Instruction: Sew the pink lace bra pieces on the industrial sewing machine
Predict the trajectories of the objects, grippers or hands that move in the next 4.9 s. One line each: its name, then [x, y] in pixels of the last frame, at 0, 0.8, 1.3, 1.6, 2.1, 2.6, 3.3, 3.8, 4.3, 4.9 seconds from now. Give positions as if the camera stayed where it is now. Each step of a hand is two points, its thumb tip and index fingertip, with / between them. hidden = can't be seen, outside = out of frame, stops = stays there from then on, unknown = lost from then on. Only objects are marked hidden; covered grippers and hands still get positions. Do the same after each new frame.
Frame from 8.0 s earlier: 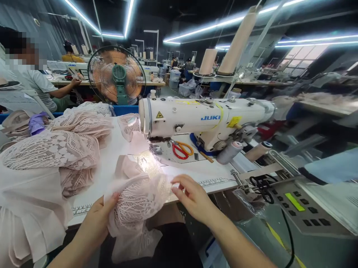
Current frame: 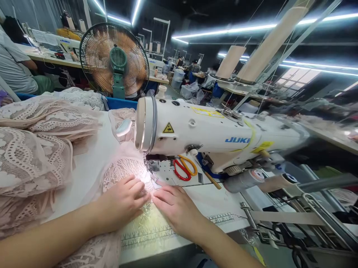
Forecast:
pink lace bra piece: [115, 201] [111, 199] [112, 186] [110, 185] [110, 191] [123, 189] [127, 188] [128, 186] [128, 183] [128, 181]
left hand: [143, 207]/[148, 201] [141, 178]/[145, 180] [136, 167]/[143, 170] [134, 162]/[140, 165] [136, 181]/[122, 190] [126, 178]/[133, 173] [132, 184]/[136, 181] [134, 182]/[138, 178] [131, 172]/[136, 170] [120, 210]/[128, 174]
right hand: [163, 207]/[152, 201] [156, 188]/[150, 184] [155, 185]/[149, 181] [158, 190]/[151, 186] [137, 230]/[139, 199] [150, 194]/[150, 203] [154, 192]/[148, 181] [154, 189]/[148, 177] [159, 196]/[151, 188] [158, 206]/[149, 196]

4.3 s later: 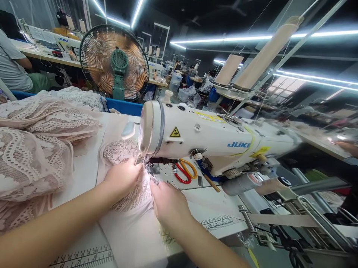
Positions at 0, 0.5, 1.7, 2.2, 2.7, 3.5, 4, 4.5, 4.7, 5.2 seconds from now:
pink lace bra piece: [129, 186] [129, 184] [128, 176] [127, 170] [134, 171] [135, 170] [137, 175] [130, 175] [128, 173] [127, 165]
left hand: [132, 175]/[137, 173] [121, 214]/[128, 176] [131, 165]/[131, 159] unknown
right hand: [161, 200]/[152, 192] [159, 210]/[150, 199] [154, 193]/[146, 183] [151, 191]/[143, 183] [157, 192]/[147, 181] unknown

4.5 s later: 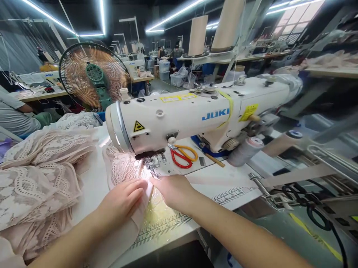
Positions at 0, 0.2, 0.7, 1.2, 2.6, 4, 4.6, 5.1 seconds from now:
pink lace bra piece: [128, 177] [127, 175] [125, 169] [123, 165] [128, 170] [122, 152] [117, 148] [115, 141]
left hand: [140, 195]/[144, 195] [131, 201]/[138, 197] [127, 189]/[137, 183] [130, 195]/[129, 192] [148, 208]/[154, 190] [142, 189]/[148, 191] [138, 175]/[144, 179] [128, 162]/[134, 161]
right hand: [168, 193]/[154, 183] [169, 193]/[154, 184] [169, 192]/[152, 180] [165, 191]/[158, 189] [171, 215]/[159, 214] [157, 188]/[152, 187] [154, 182]/[150, 184] [166, 206]/[155, 199]

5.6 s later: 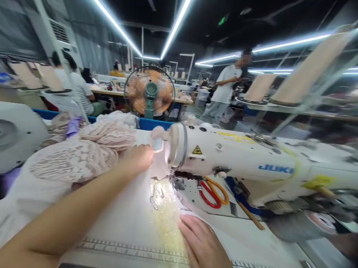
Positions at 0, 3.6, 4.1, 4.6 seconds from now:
pink lace bra piece: [158, 153] [163, 165] stops
pink lace bra piece: hidden [146, 247] [154, 250] outside
right hand: [187, 237]/[177, 224] [166, 241]/[174, 255] [163, 246]/[175, 258] [165, 246]/[178, 262]

